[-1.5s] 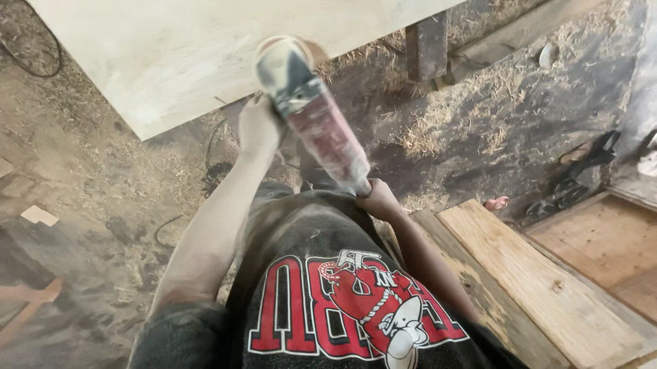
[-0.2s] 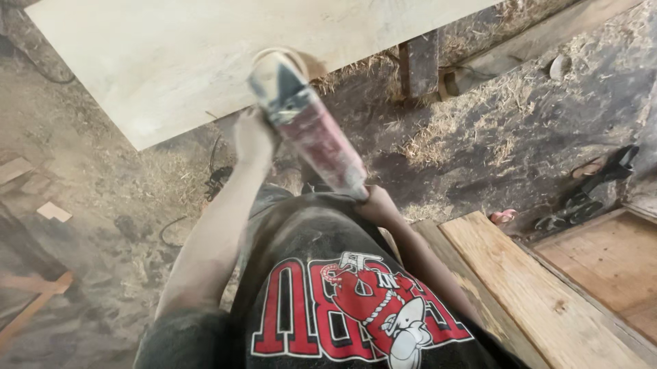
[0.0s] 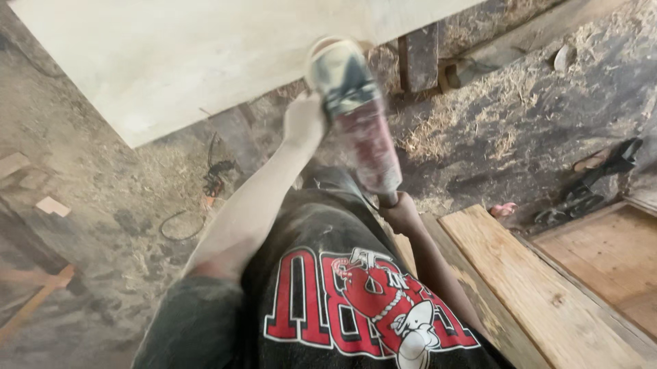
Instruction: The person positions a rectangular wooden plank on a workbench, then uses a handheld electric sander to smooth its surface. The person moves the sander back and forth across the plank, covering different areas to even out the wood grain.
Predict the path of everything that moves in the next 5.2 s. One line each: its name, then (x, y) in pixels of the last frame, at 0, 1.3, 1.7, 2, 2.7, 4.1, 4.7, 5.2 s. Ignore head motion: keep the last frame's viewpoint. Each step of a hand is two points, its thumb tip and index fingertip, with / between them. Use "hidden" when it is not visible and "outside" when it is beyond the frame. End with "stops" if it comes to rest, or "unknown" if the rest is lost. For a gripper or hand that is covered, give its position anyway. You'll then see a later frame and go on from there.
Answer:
red electric disc sander: (360, 125) (301, 123) (283, 143) (306, 144) (339, 124) (277, 88) (327, 53) (282, 62)
left hand: (320, 105)/(320, 102) (254, 113)/(253, 105) (240, 138)/(237, 137) (265, 143)/(265, 129) (296, 108)/(310, 96) (224, 80)/(233, 83) (278, 14)/(285, 24) (226, 40)/(237, 43)
right hand: (380, 208)/(383, 208) (335, 201)/(344, 196) (338, 209)/(340, 196) (356, 214)/(358, 203) (363, 200)/(365, 201) (333, 160)/(340, 145) (359, 150)/(363, 151) (332, 153)/(335, 150)

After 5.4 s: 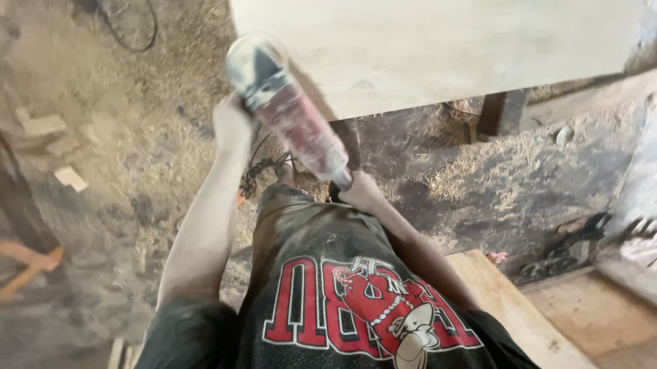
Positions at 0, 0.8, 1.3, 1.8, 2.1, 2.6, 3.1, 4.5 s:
red electric disc sander: (291, 115) (307, 125) (318, 162) (315, 150) (355, 134) (297, 140) (363, 143) (355, 144)
left hand: (252, 103)/(256, 101) (277, 91)/(278, 80) (288, 136)/(297, 130) (298, 113)/(299, 113) (310, 98)/(312, 100) (249, 129)/(255, 116) (326, 119)/(342, 110) (318, 117)/(328, 115)
right hand: (343, 195)/(348, 185) (331, 213)/(330, 205) (339, 243)/(348, 220) (344, 231)/(335, 218) (360, 214)/(367, 206) (334, 217)/(345, 196) (371, 222)/(380, 216) (369, 225)/(371, 214)

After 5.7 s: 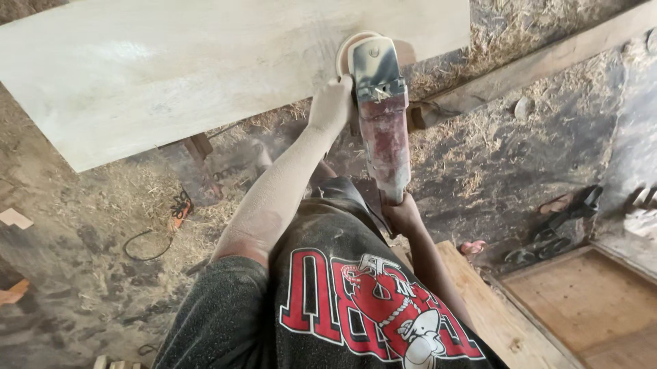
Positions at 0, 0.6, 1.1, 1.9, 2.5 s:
red electric disc sander: (383, 119) (308, 115) (372, 100) (345, 97) (365, 79)
left hand: (345, 88)/(346, 85) (263, 101)/(268, 98) (334, 67)/(336, 70) (301, 77)/(305, 75) (324, 27)/(329, 37)
right hand: (386, 206)/(388, 205) (347, 195)/(355, 193) (379, 192)/(382, 187) (367, 191)/(373, 190) (363, 178)/(368, 179)

